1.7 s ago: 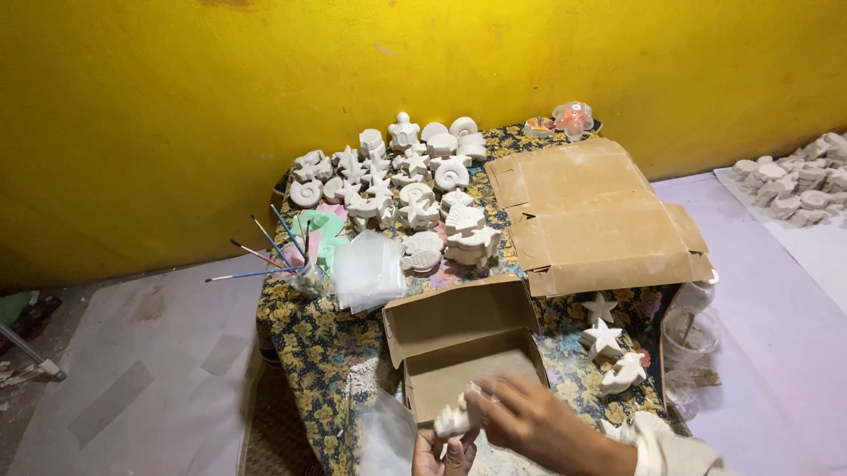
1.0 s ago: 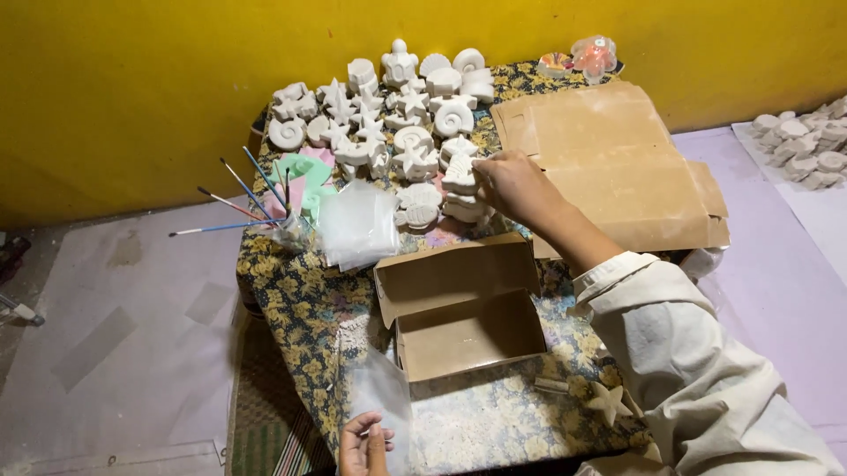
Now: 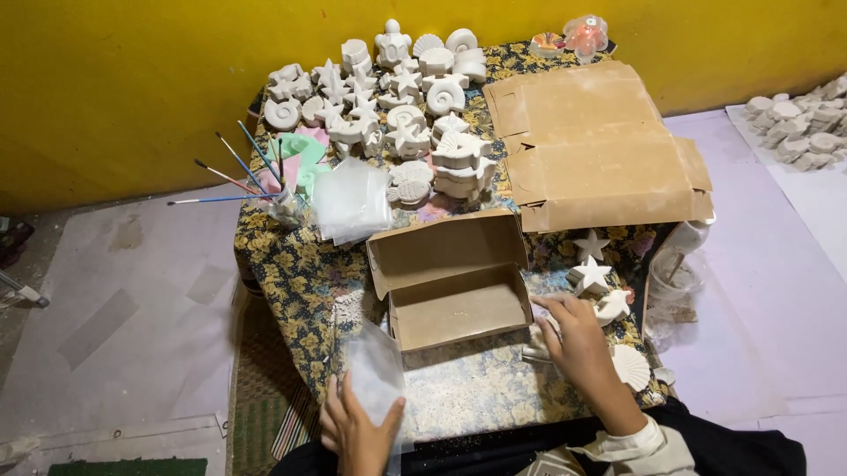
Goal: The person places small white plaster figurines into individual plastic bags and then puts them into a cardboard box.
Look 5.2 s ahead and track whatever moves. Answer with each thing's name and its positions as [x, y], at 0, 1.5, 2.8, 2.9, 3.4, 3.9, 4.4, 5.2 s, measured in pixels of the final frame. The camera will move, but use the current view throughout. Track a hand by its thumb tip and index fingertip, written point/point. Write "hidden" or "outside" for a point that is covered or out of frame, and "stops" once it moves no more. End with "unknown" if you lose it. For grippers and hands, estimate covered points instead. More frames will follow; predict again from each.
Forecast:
clear plastic bag: [373, 381] [364, 387] [367, 416] stops
left hand: [406, 401]/[345, 373] [395, 370]/[332, 359] [365, 421]/[335, 417] [366, 421]/[337, 419] [335, 425]/[338, 418] [324, 434]/[344, 421] [331, 436]/[344, 422] [338, 433]/[345, 426]
right hand: [540, 321]/[534, 297] [489, 403]/[513, 349] [445, 419]/[434, 362] [450, 429]/[427, 377] [494, 448]/[517, 393] [470, 424]/[501, 370] [457, 429]/[476, 376] [435, 457]/[437, 397]

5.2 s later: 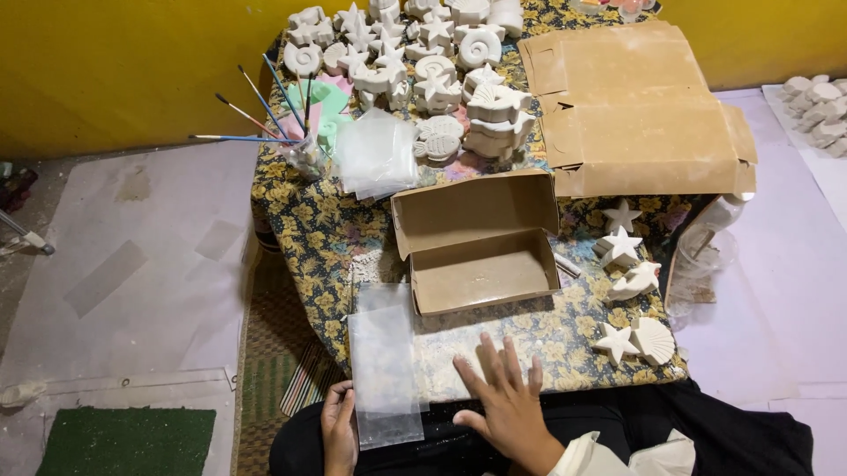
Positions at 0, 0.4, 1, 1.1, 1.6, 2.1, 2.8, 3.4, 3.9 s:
left hand: [351, 392]/[358, 386] [358, 399]/[358, 384] [362, 395]/[353, 381] [363, 395]/[353, 381] [361, 394]/[351, 380] [362, 394]/[350, 380] [323, 398]/[324, 389] [462, 409]/[449, 385] [460, 427]/[447, 390]
right hand: [453, 417]/[458, 359] [435, 411]/[451, 351] [418, 406]/[433, 349] [422, 399]/[443, 342] [468, 433]/[454, 377] [490, 422]/[462, 371] [503, 424]/[466, 375] [492, 426]/[457, 380] [455, 420]/[441, 370]

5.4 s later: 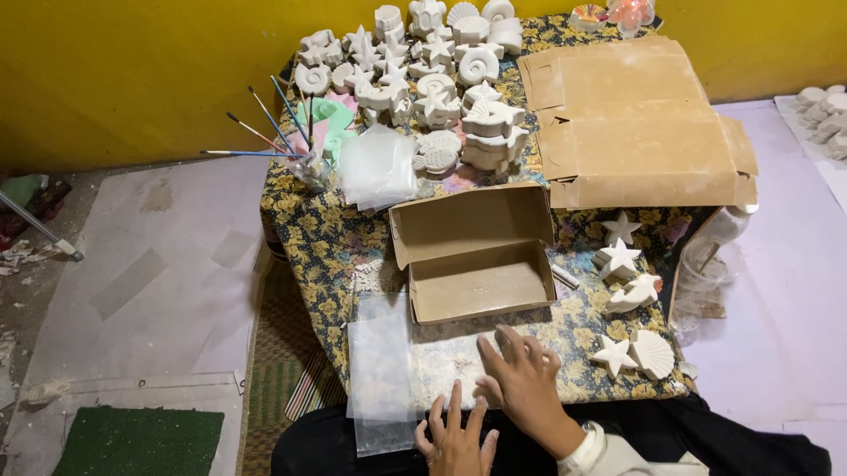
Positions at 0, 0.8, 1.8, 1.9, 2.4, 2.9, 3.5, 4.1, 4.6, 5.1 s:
left hand: [495, 435]/[483, 403] [492, 439]/[484, 414] [491, 448]/[480, 426] [490, 450]/[481, 426] [493, 450]/[483, 419] [347, 447]/[329, 443] [335, 441]/[320, 437] [334, 439]/[319, 437] stops
right hand: [478, 374]/[480, 336] [465, 385]/[453, 350] [467, 399]/[461, 392] [463, 401]/[459, 397] [463, 372]/[446, 344] [367, 292]/[347, 274] [367, 261]/[366, 251] [368, 256]/[362, 249] [445, 349]/[444, 352] [480, 385]/[467, 375]

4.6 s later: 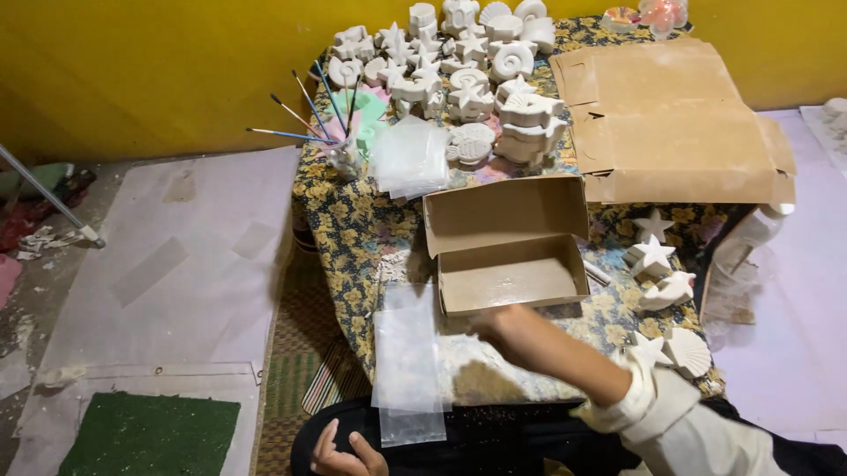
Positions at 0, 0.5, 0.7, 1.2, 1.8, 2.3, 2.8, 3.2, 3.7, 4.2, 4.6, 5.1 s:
right hand: [474, 338]/[472, 341] [505, 378]/[491, 368] [496, 379]/[476, 365] [504, 383]/[479, 363] [510, 388]/[493, 377] [500, 383]/[495, 372] [456, 319]/[457, 320] [390, 239]/[391, 249] [377, 239]/[390, 249] [480, 314]/[473, 309] [520, 325]/[506, 307] [511, 317]/[505, 304]

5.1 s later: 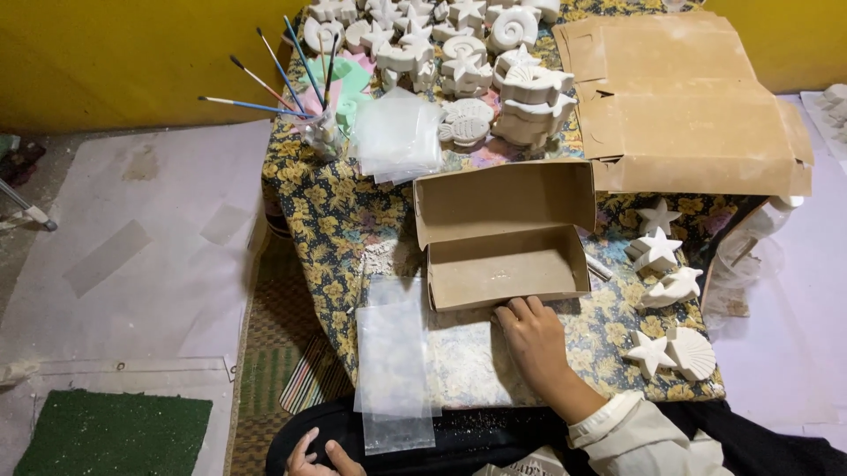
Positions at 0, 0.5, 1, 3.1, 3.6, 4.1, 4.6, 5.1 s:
right hand: [508, 319]/[501, 306] [487, 327]/[488, 320] [399, 235]/[392, 223] [500, 399]/[483, 386] [496, 395]/[477, 366] [458, 314]/[438, 286] [381, 236]/[363, 229] [370, 236]/[368, 237]

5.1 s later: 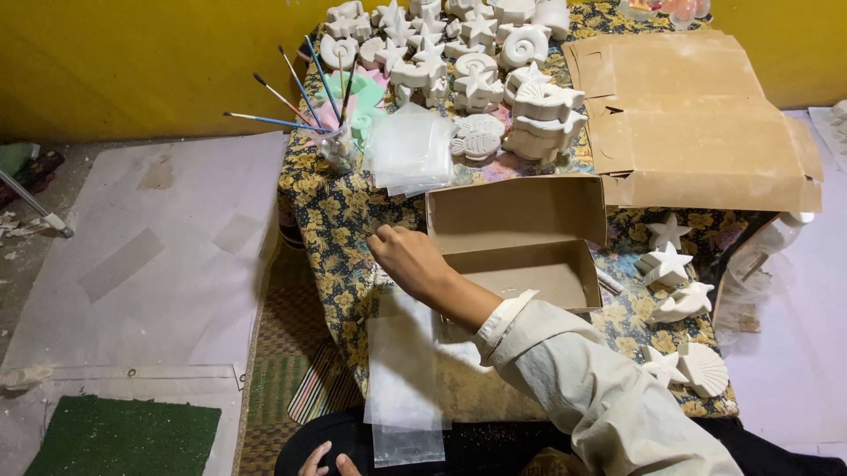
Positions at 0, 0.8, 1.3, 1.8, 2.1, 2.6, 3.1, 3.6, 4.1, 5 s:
left hand: [339, 444]/[325, 444] [389, 431]/[383, 424] [475, 436]/[462, 399] [523, 398]/[518, 343] [570, 426]/[568, 364] [468, 396]/[488, 338] [492, 339]/[463, 301] [449, 320]/[440, 279] [455, 321]/[446, 280] [369, 373]/[365, 372]
right hand: [385, 243]/[383, 244] [405, 249]/[388, 236] [453, 395]/[417, 357] [498, 410]/[480, 340] [581, 374]/[534, 355] [522, 372]/[519, 321] [590, 310]/[589, 271] [559, 290]/[584, 258] [560, 290]/[582, 257] [531, 302]/[523, 280]

